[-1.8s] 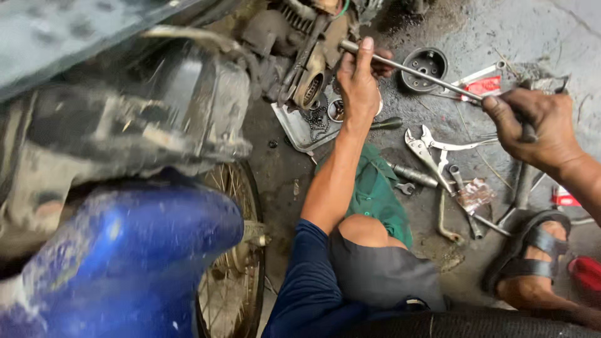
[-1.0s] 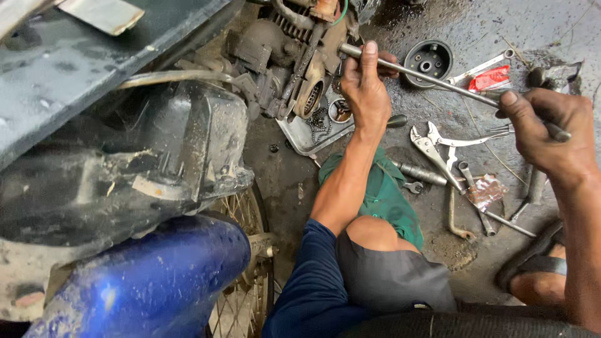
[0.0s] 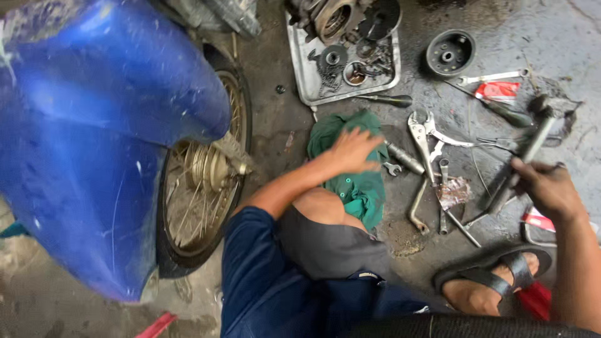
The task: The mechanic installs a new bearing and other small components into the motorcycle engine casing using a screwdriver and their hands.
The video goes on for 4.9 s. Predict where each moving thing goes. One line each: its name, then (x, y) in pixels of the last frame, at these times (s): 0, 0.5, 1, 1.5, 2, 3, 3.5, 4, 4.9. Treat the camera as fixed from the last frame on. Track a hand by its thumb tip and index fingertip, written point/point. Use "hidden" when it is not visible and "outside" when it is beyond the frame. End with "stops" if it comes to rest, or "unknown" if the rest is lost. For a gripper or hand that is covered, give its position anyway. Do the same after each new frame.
T-handle socket wrench: (512, 150) (487, 145) stops
green cloth rag: (355, 178) (348, 168) (348, 169) (345, 165) (344, 163) (327, 173) (322, 172) (329, 181) (315, 172)
left hand: (381, 172)/(386, 143) (342, 198)/(343, 192) (335, 185)/(336, 175) (333, 202)/(332, 192) (345, 183)/(334, 169) (302, 180)/(295, 170) (293, 200)/(284, 190) (311, 162)/(307, 142) (286, 172)/(295, 163)
right hand: (510, 164)/(512, 179) (491, 145)/(505, 148) (361, 232)/(357, 229) (479, 135)/(493, 127) (358, 191)/(365, 167) (368, 56)/(367, 52) unknown

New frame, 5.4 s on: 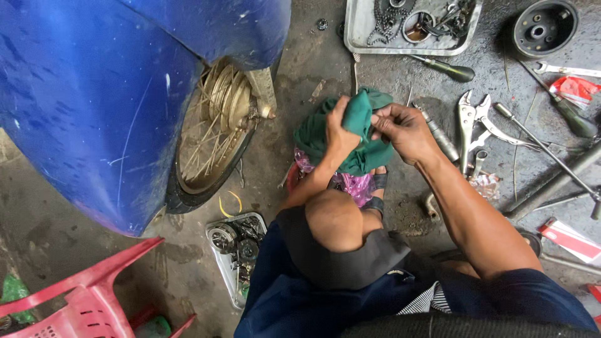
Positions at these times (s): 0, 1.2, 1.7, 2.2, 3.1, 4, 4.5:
green cloth rag: (349, 133) (357, 127) (360, 133) (366, 137) (366, 131) (392, 128) (392, 128)
small round metal sprocket: (373, 119) (387, 87) (387, 101) (385, 87) (406, 82) (426, 55) outside
left hand: (373, 121)/(359, 90) (349, 111)/(340, 102) (374, 115)/(375, 116) (381, 108)/(375, 81) (356, 109)/(355, 90) (426, 74)/(418, 72) (420, 19)/outside
right hand: (368, 122)/(371, 124) (397, 100)/(396, 106) (386, 112)/(388, 110) (395, 95)/(396, 101) (411, 96)/(411, 104) (442, 66)/(441, 68) outside

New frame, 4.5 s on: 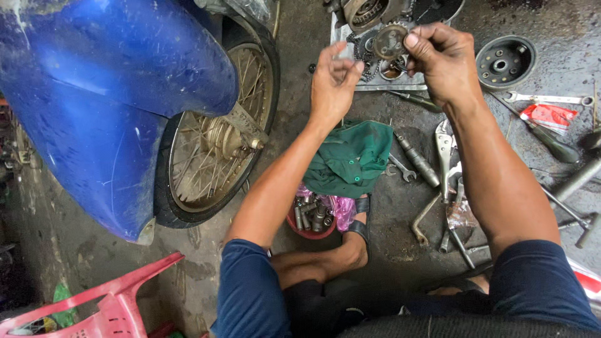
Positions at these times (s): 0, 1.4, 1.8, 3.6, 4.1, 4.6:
small round metal sprocket: (392, 42) (388, 36) (377, 12) hidden hidden hidden
long screwdriver with dark green handle: (535, 130) (535, 130) (535, 130) (518, 145) (425, 96) (410, 85)
left hand: (361, 72)/(347, 51) (366, 29)/(333, 22) (371, 29)/(324, 12) (376, 24)/(338, 14) unknown
right hand: (404, 42)/(408, 46) (404, 33)/(407, 35) (387, 7)/(389, 13) (504, 155)/(528, 146) (420, 109)/(427, 103) (403, 94)/(409, 83)

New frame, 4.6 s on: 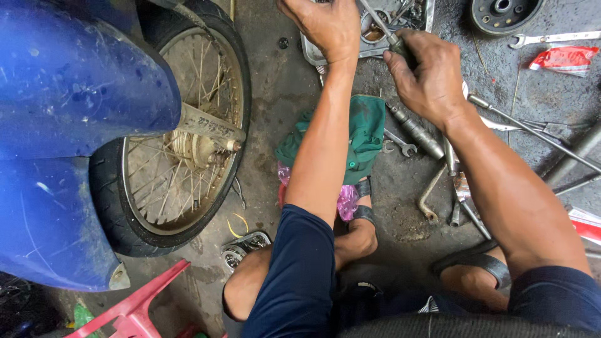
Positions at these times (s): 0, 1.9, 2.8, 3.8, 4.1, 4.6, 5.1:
long screwdriver with dark green handle: (396, 44) (445, 81) (382, 82) (383, 88) (382, 89) (384, 96) (382, 87)
right hand: (388, 58)/(395, 42) (430, 90)/(426, 78) (400, 82)/(419, 54) (400, 92)/(413, 70) (396, 97)/(411, 75) (391, 99)/(403, 80) (396, 94)/(411, 73)

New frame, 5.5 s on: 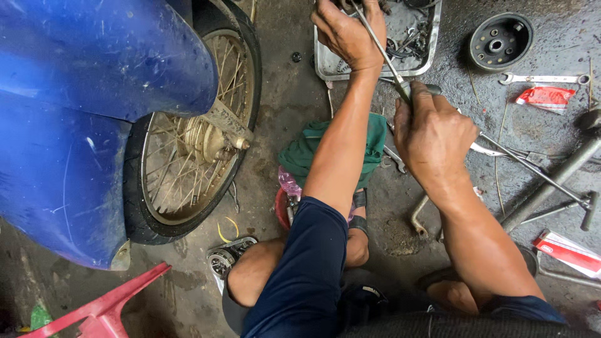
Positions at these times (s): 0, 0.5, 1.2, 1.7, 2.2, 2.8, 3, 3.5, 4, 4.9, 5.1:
long screwdriver with dark green handle: (401, 87) (403, 88) (403, 82) (410, 77) (407, 79) (413, 91) (407, 91) (399, 89) (397, 89) (392, 85) (392, 83)
left hand: outside outside outside outside outside outside outside (350, 3)/(330, 10) (351, 2)/(328, 3) (351, 3)/outside (354, 2)/outside
right hand: (400, 108)/(417, 87) (402, 106)/(417, 90) (404, 100)/(411, 94) (417, 89)/(403, 92) (427, 92)/(397, 95) (419, 106)/(412, 109) (410, 110)/(408, 101) (400, 109)/(399, 100) (398, 108)/(399, 98) (391, 102)/(395, 90) (391, 103)/(395, 89)

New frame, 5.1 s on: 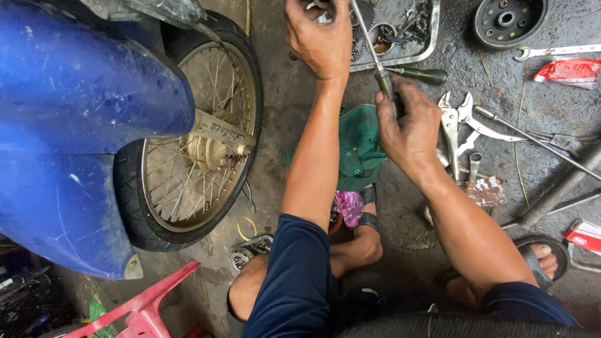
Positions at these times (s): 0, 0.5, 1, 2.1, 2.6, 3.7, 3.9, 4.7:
long screwdriver with dark green handle: (382, 78) (379, 82) (380, 85) (361, 85) (388, 73) (394, 67) (385, 69) (386, 69)
left hand: outside outside/(308, 2) outside/(306, 1) outside outside outside/(309, 5) outside/(309, 3) outside
right hand: (382, 100)/(386, 84) (379, 101)/(386, 85) (382, 105)/(384, 92) (353, 102)/(359, 108) (379, 94)/(382, 100) (383, 95)/(405, 92) (371, 97)/(390, 94) (372, 96)/(386, 97)

